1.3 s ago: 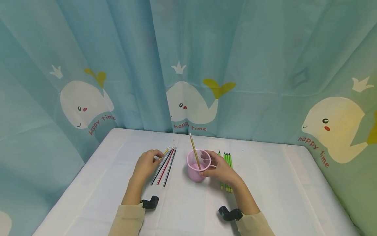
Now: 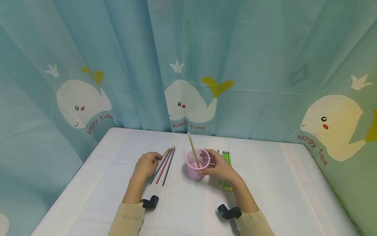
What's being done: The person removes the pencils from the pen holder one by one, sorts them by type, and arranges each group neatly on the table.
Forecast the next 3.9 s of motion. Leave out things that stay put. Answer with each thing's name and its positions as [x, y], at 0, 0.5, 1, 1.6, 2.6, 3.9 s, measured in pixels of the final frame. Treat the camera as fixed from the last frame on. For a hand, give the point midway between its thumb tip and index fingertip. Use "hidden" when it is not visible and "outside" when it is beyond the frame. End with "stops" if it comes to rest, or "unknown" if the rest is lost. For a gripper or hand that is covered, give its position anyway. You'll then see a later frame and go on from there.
yellow pencil with eraser: [194, 151] [194, 151] [194, 151] [191, 150] [179, 141] [159, 144]
left hand: [159, 160] [169, 153] [194, 154] [193, 153] [180, 143] [157, 141]

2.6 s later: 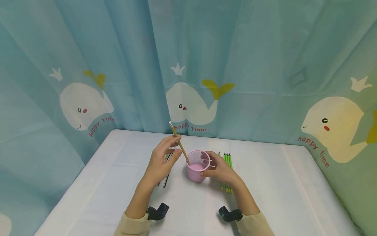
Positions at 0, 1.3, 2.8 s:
yellow pencil with eraser: [180, 143] [160, 146] [160, 164]
left hand: [181, 145] [158, 142] [159, 161]

